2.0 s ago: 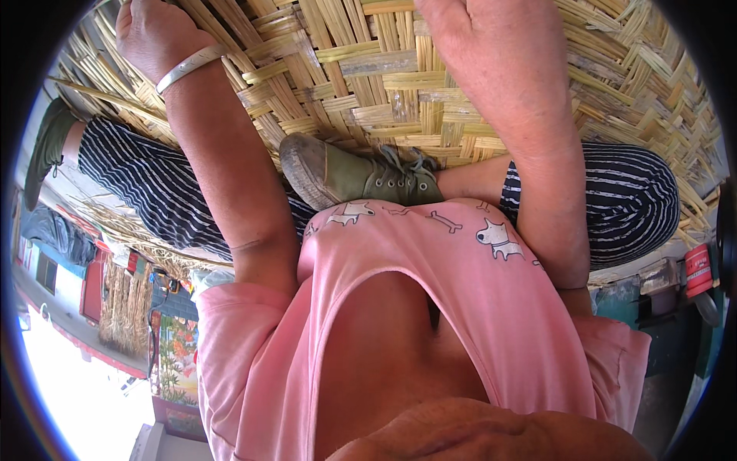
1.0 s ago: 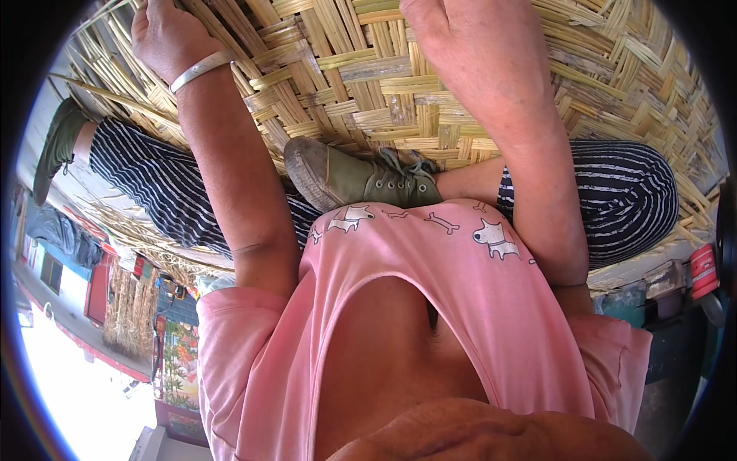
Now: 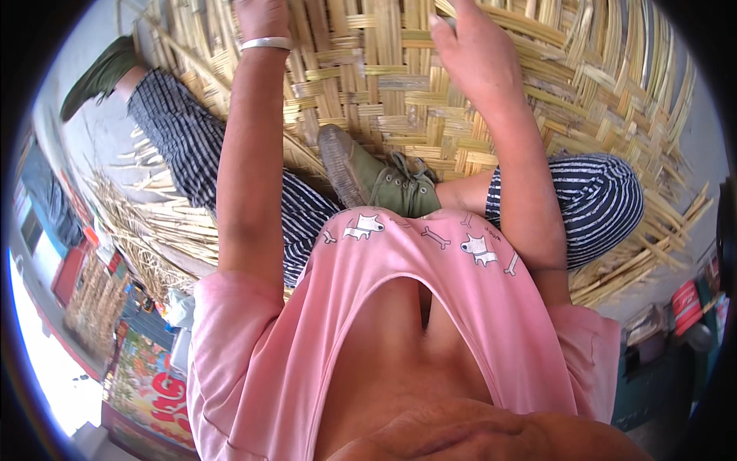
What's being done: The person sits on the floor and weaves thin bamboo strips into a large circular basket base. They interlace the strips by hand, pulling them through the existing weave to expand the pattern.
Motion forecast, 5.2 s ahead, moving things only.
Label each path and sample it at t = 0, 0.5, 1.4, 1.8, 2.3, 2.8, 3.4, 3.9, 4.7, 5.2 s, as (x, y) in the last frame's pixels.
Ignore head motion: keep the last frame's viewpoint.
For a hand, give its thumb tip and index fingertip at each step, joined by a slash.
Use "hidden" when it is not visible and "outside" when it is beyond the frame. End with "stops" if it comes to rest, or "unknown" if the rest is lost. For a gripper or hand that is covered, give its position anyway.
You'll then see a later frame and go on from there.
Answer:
long thin bamboo strip: hidden hidden hidden hidden hidden (116, 59) (261, 13) (154, 40) (162, 39) (154, 47)
left hand: outside (280, 11)/outside (313, 73)/(299, 52) (286, 32)/(278, 12) outside outside/(211, 2) (253, 16)/(240, 24) outside outside unknown
right hand: (443, 25)/(450, 26) (439, 10)/outside (465, 5)/(460, 0) (477, 3)/(474, 0) (459, 12)/(463, 14) (453, 1)/(465, 8) (468, 1)/(467, 16) outside/(454, 2) outside outside

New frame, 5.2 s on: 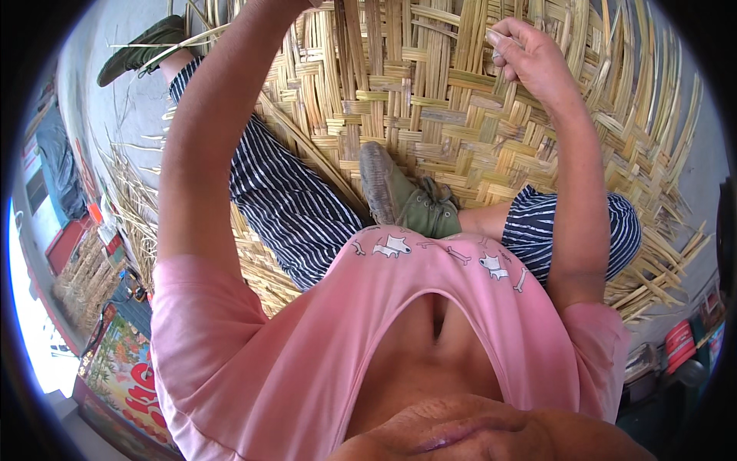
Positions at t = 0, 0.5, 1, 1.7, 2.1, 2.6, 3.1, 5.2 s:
long thin bamboo strip: (219, 31) (226, 15) (261, 1) outside outside (303, 8) outside (325, 34)
left hand: outside outside outside outside outside (291, 9)/(263, 20) (322, 0)/(318, 2) (329, 39)/(321, 33)
right hand: (490, 36)/(487, 38) (507, 5)/(501, 15) (497, 2)/(488, 5) (496, 12)/(487, 8) (498, 39)/(498, 30) (507, 45)/(511, 52) (508, 32)/(507, 41) (499, 52)/(503, 63)

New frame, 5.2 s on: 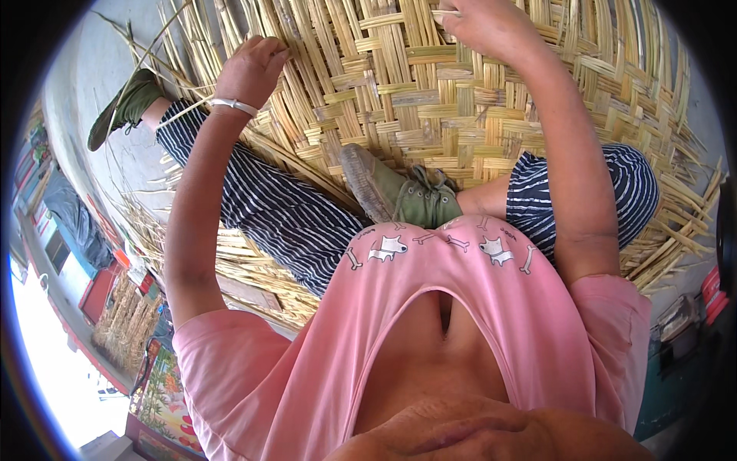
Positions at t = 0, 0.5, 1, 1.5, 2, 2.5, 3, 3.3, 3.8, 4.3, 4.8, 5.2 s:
left hand: (286, 53)/(278, 49) (353, 50)/(335, 24) (362, 44)/(364, 22) (364, 39)/(362, 24) (363, 37)/(359, 22) (363, 38)/(361, 23) (357, 39)/(355, 27) (361, 36)/(358, 24) (357, 38)/(354, 26) (354, 39)/(351, 27) (358, 35)/(358, 23) (358, 37)/(358, 24)
right hand: (454, 18)/(463, 28) (453, 13)/(458, 24) (450, 16)/(458, 28) (448, 9)/(457, 24) (446, 10)/(454, 21) (442, 9)/(455, 22) (440, 11)/(450, 21) (441, 10)/(454, 21) (440, 9)/(449, 20) (433, 6)/(445, 19) (441, 5)/(453, 18) (443, 5)/(451, 17)

